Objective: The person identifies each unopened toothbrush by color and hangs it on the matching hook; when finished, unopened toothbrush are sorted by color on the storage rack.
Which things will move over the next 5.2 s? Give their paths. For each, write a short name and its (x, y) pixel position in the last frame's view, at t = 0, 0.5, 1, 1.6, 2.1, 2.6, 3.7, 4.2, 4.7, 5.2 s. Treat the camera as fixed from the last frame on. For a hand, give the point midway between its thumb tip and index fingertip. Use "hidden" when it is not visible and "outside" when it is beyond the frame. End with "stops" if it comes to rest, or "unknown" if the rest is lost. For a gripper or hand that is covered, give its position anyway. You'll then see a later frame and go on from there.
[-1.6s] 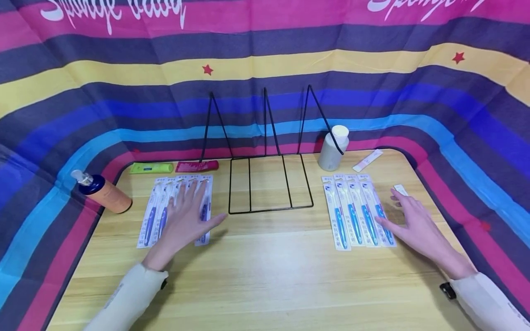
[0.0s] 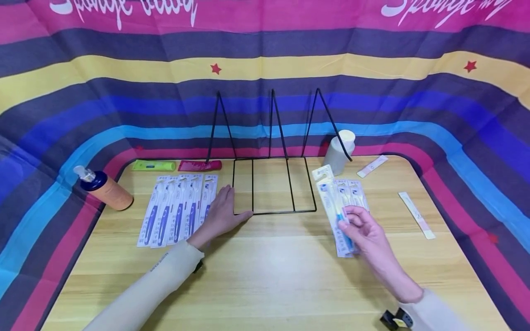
blue toothbrush pack: (335, 208) (301, 181) (286, 169) (276, 132) (275, 126) stops
blue toothbrush pack: (359, 197) (359, 197) (359, 197) (359, 197) (359, 197) (359, 197) (359, 197) (388, 221) (347, 208) (309, 183)
right hand: (344, 219) (310, 194) (292, 180) (279, 143) (282, 134) (319, 151) (374, 223) (382, 215) (346, 212) (313, 196)

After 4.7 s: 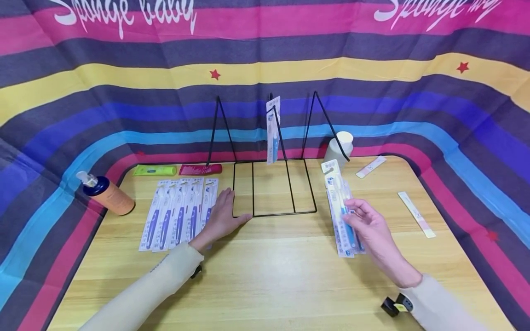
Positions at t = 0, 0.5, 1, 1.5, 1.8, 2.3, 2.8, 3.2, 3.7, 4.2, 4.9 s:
blue toothbrush pack: (341, 204) (305, 181) (283, 170) (276, 144) (276, 138) stops
blue toothbrush pack: (354, 221) (354, 221) (354, 221) (354, 221) (354, 221) (354, 221) (354, 221) (354, 221) (360, 216) (341, 205) (295, 178)
right hand: (345, 211) (311, 197) (292, 180) (282, 154) (289, 152) (331, 169) (356, 203) (358, 221) (365, 216) (347, 211) (305, 193)

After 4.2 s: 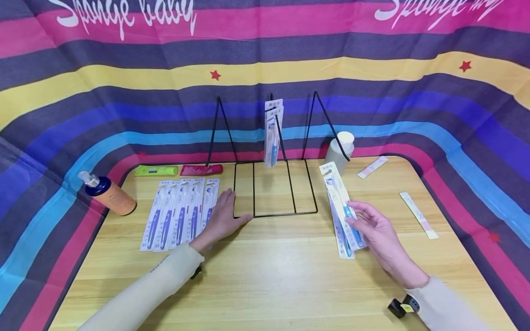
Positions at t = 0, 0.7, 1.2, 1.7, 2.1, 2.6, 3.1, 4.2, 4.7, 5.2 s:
blue toothbrush pack: (341, 205) (300, 180) (284, 158) (278, 144) stops
blue toothbrush pack: (340, 231) (340, 231) (340, 231) (340, 231) (340, 231) (340, 231) (340, 231) (317, 196) (296, 179) (282, 176)
right hand: (348, 212) (305, 193) (286, 173) (284, 161) (308, 164) (342, 200) (347, 228) (321, 209) (300, 199) (286, 195)

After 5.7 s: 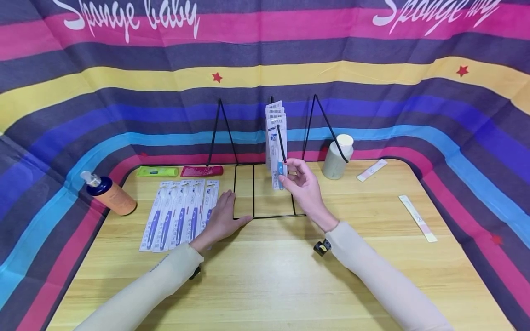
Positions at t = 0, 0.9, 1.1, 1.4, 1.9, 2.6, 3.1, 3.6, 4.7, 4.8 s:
purple toothbrush pack: (156, 216) (156, 216) (156, 216) (156, 216) (157, 212) (154, 214) (156, 196) (173, 182) (215, 167) (217, 160)
left hand: (239, 205) (229, 198) (206, 194) (170, 201) (149, 210) (147, 214) (148, 197) (168, 197) (213, 182) (214, 175)
right hand: (282, 171) (309, 197) stops

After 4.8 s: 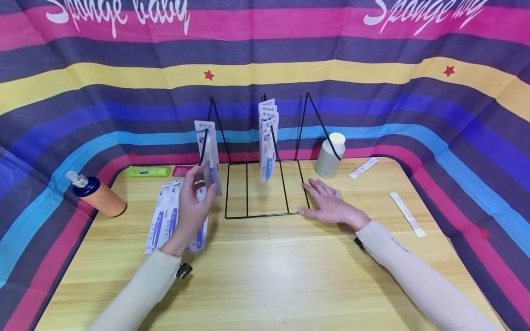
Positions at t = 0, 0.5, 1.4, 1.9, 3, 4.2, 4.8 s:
purple toothbrush pack: (210, 159) (214, 131) stops
purple toothbrush pack: (159, 219) (159, 219) (159, 219) (159, 219) (154, 217) (172, 188) (204, 188)
left hand: (207, 174) (211, 147) (189, 168) (160, 196) (150, 216) (174, 202) (204, 199)

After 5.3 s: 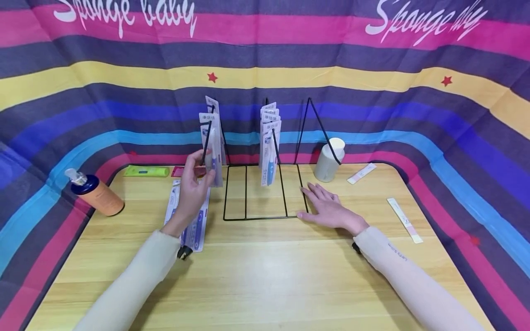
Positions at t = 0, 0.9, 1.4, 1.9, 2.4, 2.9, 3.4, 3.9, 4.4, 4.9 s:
purple toothbrush pack: (211, 150) (216, 137) (216, 137) (216, 137) (216, 137) (216, 137) (216, 137) (216, 137) (216, 137) hidden
purple toothbrush pack: (173, 202) (173, 202) (173, 202) (167, 216) (163, 217) (171, 202) (194, 199) (212, 180) (215, 149) (217, 140)
left hand: (207, 160) (191, 164) (166, 201) (163, 217) (161, 215) (163, 210) (188, 219) (206, 194) (208, 160) (198, 164)

